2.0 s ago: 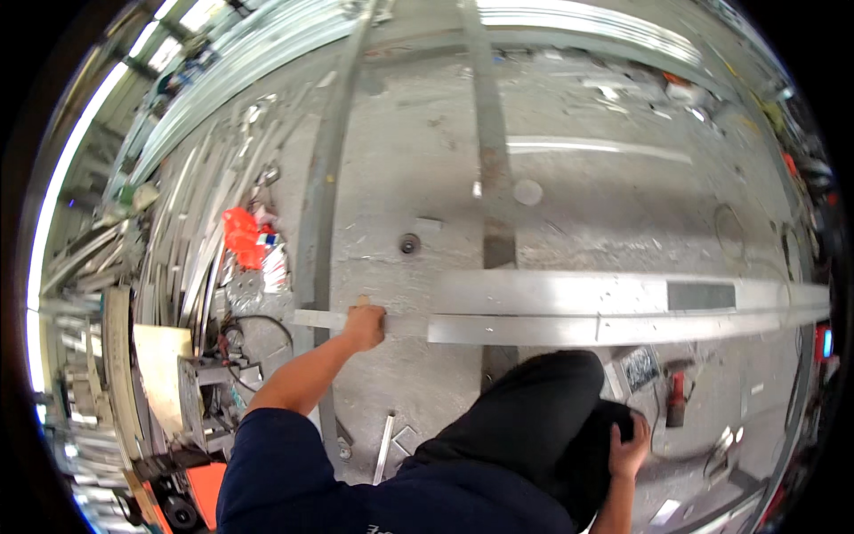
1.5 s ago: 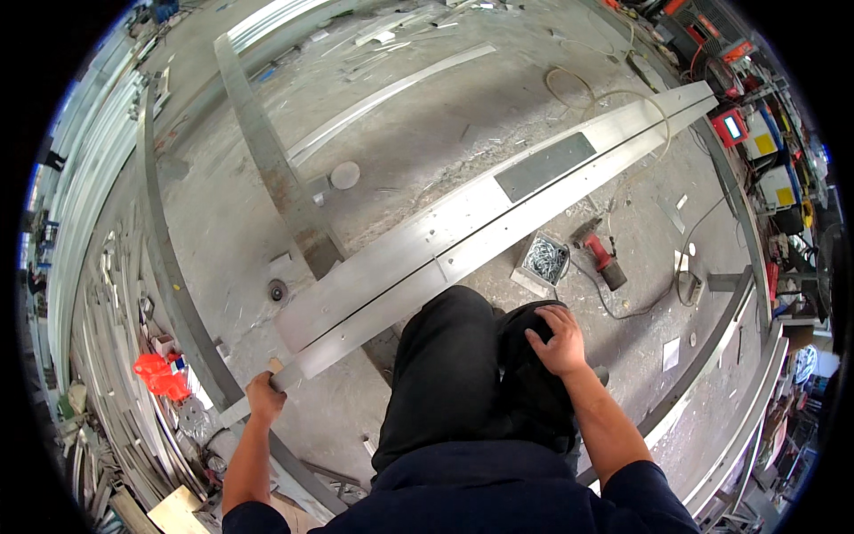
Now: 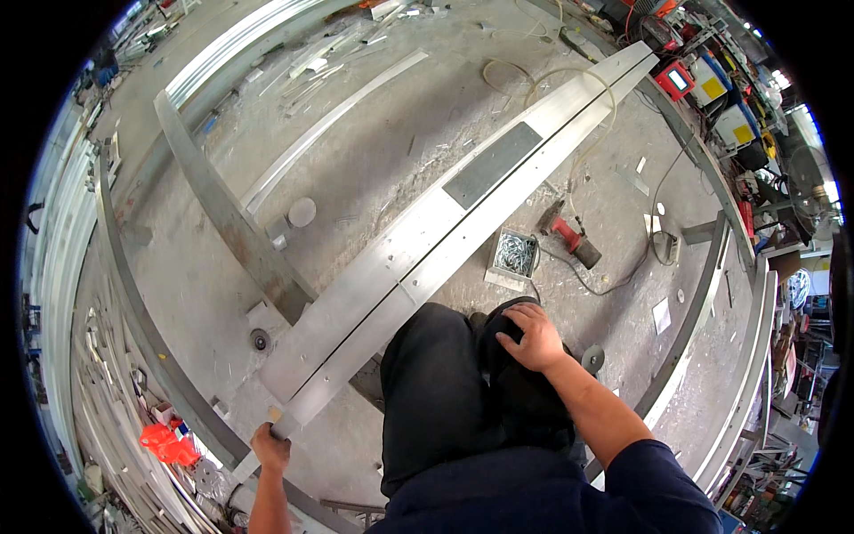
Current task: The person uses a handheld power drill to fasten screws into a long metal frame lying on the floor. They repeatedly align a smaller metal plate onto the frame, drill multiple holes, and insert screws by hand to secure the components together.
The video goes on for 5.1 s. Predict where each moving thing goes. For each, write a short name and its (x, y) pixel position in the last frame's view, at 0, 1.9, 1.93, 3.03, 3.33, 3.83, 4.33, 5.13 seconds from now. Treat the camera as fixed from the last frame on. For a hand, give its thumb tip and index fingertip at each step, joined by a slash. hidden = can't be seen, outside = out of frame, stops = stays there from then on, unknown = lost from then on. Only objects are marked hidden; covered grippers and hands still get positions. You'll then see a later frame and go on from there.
narrow metal bar: (264, 450) (275, 458) (274, 457) (276, 439) (276, 440) (276, 438) (274, 439) (281, 431)
left hand: (282, 441)/(275, 436) (292, 455)/(285, 445) (292, 455)/(285, 444) (289, 436)/(286, 428) (292, 437)/(288, 429) (292, 437)/(288, 426) (289, 436)/(284, 427) (298, 427)/(291, 416)
right hand: (502, 337)/(507, 314) (430, 306)/(385, 248) (431, 306)/(384, 248) (439, 285)/(384, 231) (436, 290)/(384, 235) stops

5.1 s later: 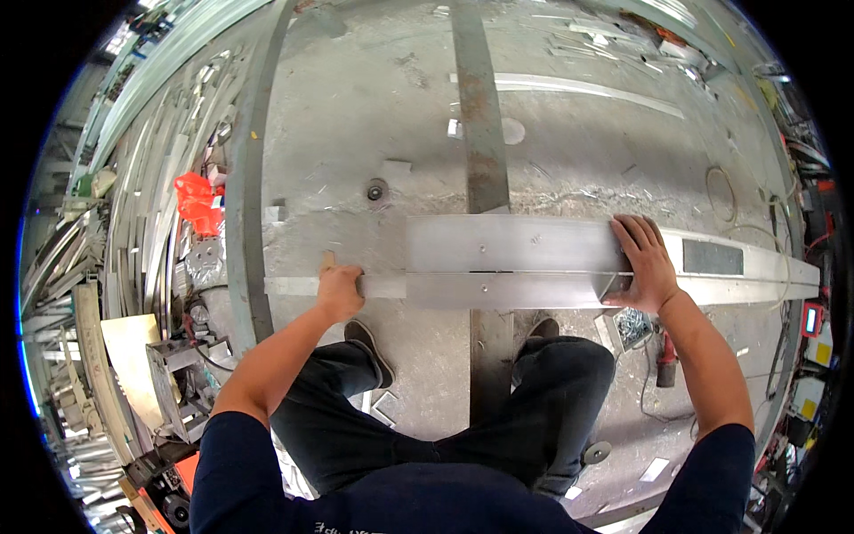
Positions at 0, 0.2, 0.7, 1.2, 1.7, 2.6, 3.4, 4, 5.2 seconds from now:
narrow metal bar: (336, 286) (316, 294) (305, 287) (289, 287) (293, 286) (296, 287) (283, 287) (279, 289) (293, 286)
left hand: (356, 296)/(358, 281) (349, 299)/(350, 283) (339, 291)/(340, 276) (326, 297)/(318, 265) (340, 301)/(338, 271) (350, 300)/(352, 289) (327, 298)/(328, 288) (321, 300)/(324, 286) (339, 300)/(342, 277)
right hand: (607, 299)/(613, 220) (597, 295)/(603, 216) (554, 332)/(579, 294) (550, 373)/(546, 351) (550, 373)/(547, 351) (527, 378)/(518, 358) (528, 383)/(513, 355) (526, 384)/(512, 353) (524, 389)/(510, 356)

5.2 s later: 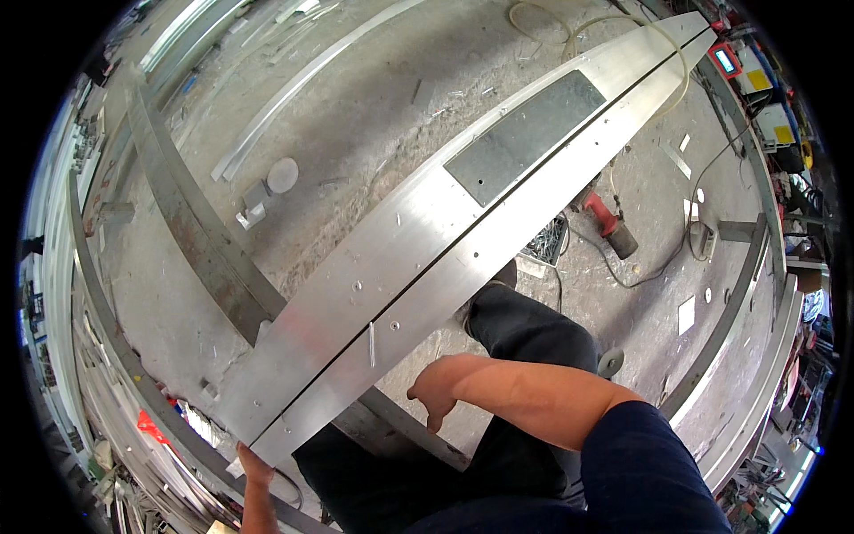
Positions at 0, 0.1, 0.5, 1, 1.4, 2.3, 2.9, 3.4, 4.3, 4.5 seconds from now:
small silver rivet: hidden hidden hidden hidden hidden (546, 267) (605, 255) (496, 233) (482, 247) (480, 248)
left hand: (272, 446)/(259, 430) (268, 447)/(258, 432) (275, 450)/(255, 429) (269, 451)/(259, 435) (262, 446)/(255, 432) (272, 451)/(255, 432) (266, 434)/(244, 418) (275, 435)/(258, 421) (261, 427)/(261, 430) (259, 431)/(260, 432)
right hand: (438, 433)/(415, 398) (437, 434)/(414, 399) (438, 434)/(416, 399) (525, 290)/(526, 272) (531, 237)/(538, 231) (545, 275)/(539, 267) (616, 253)/(599, 244) (502, 220)/(495, 221) (489, 244)/(491, 237) (485, 244)/(488, 237)

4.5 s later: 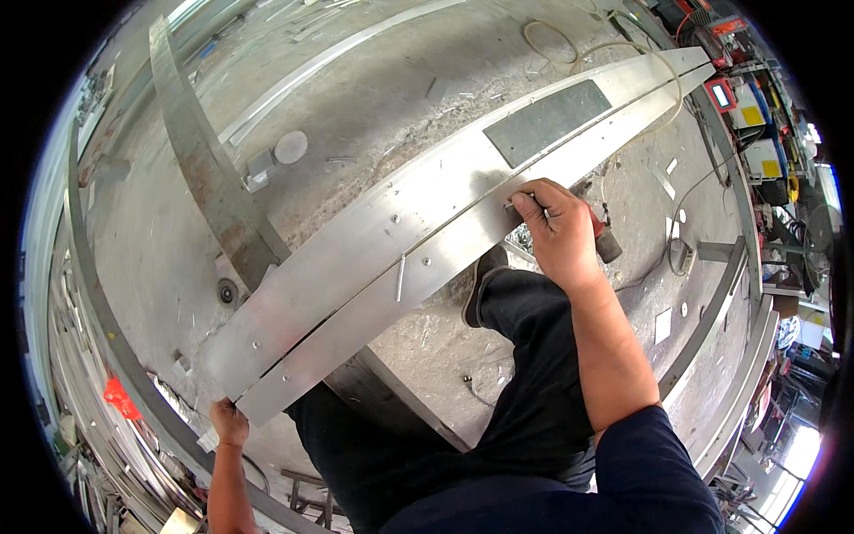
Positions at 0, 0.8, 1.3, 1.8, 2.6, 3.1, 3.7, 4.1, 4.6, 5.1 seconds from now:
narrow metal bar: (211, 438) (211, 442) (207, 446) (200, 453) (199, 454) (200, 454) (208, 445) (215, 433) (217, 431) (219, 438)
small silver rivet: (510, 204) (509, 203) (507, 206) (542, 188) (550, 190) (548, 191) (549, 192) (553, 190) (556, 186) (604, 151)
left hand: (240, 396)/(241, 398) (240, 399)/(243, 410) (238, 405)/(238, 415) (232, 409)/(230, 423) (226, 401)/(225, 421) (223, 397)/(225, 421) (230, 392)/(241, 393) (222, 388)/(236, 375) (218, 391)/(234, 374) (223, 381)/(243, 367)
right hand: (516, 200)/(517, 196) (515, 198)/(518, 194) (512, 204)/(515, 199) (554, 180)/(544, 184) (563, 182)/(552, 185) (561, 183)/(550, 186) (561, 184)/(550, 187) (567, 183)/(556, 185) (567, 183)/(559, 184) (615, 153)/(603, 154)

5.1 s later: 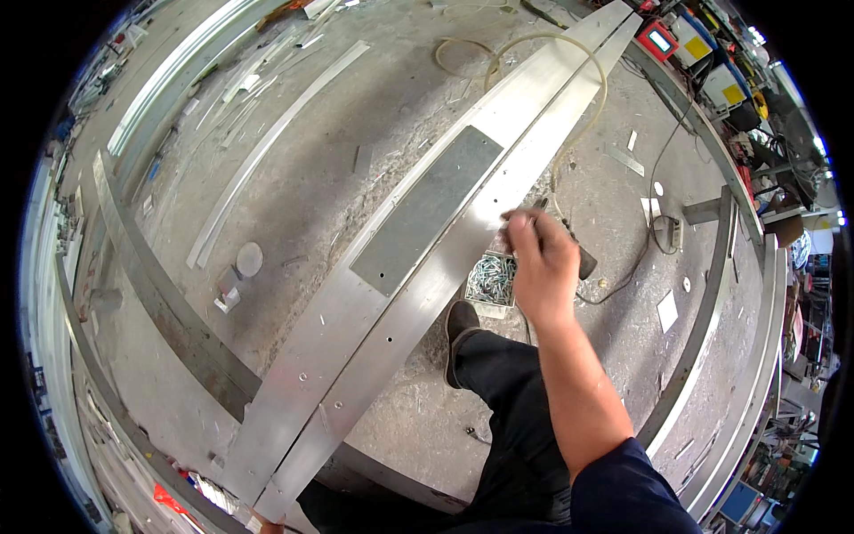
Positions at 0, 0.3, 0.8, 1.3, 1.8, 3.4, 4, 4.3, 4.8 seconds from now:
small silver rivet: (499, 220) (495, 203) (487, 201) (481, 208) (463, 275) (424, 341) (414, 343) (453, 267) (514, 201)
left hand: (247, 478)/(261, 465) (244, 480)/(259, 467) (249, 494)/(260, 482) (255, 497)/(264, 486) (248, 494)/(259, 482) unknown
right hand: (511, 220)/(501, 222) (512, 192)/(504, 193) (527, 179)/(513, 182) (536, 180)/(523, 181) (458, 268)/(450, 266) (400, 339)/(397, 331) (401, 340)/(400, 330) (460, 259)/(460, 254) (529, 192)/(517, 196)

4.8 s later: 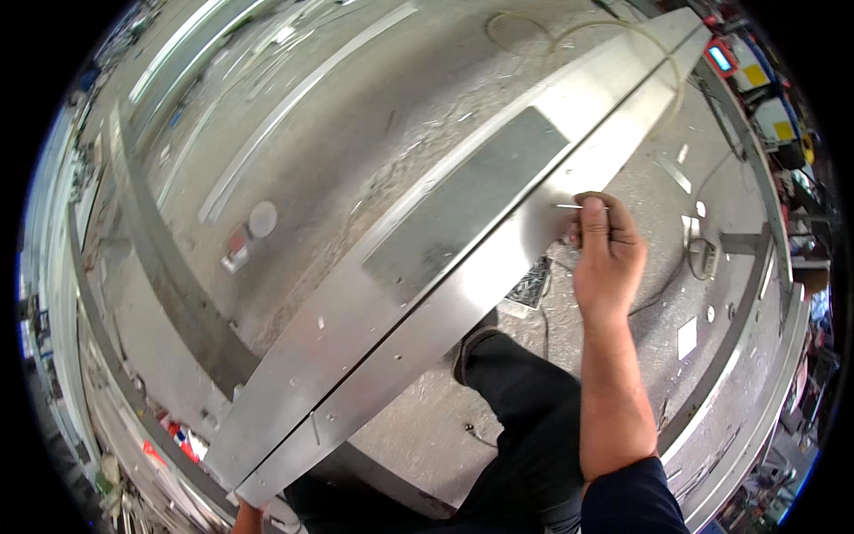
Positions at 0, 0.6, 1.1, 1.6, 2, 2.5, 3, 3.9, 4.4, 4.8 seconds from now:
small silver rivet: (570, 206) (566, 206) (569, 204) (408, 346) (397, 356) (397, 366) (445, 323) (394, 362) stops
right hand: (590, 200)/(574, 201) (575, 202)/(571, 204) (584, 198)/(573, 196) (426, 341)/(419, 330) (412, 353)/(403, 347) (424, 363)/(408, 354) (470, 311)/(465, 305) (539, 279)/(540, 282) (518, 266)/(518, 261) (519, 273)/(518, 271)

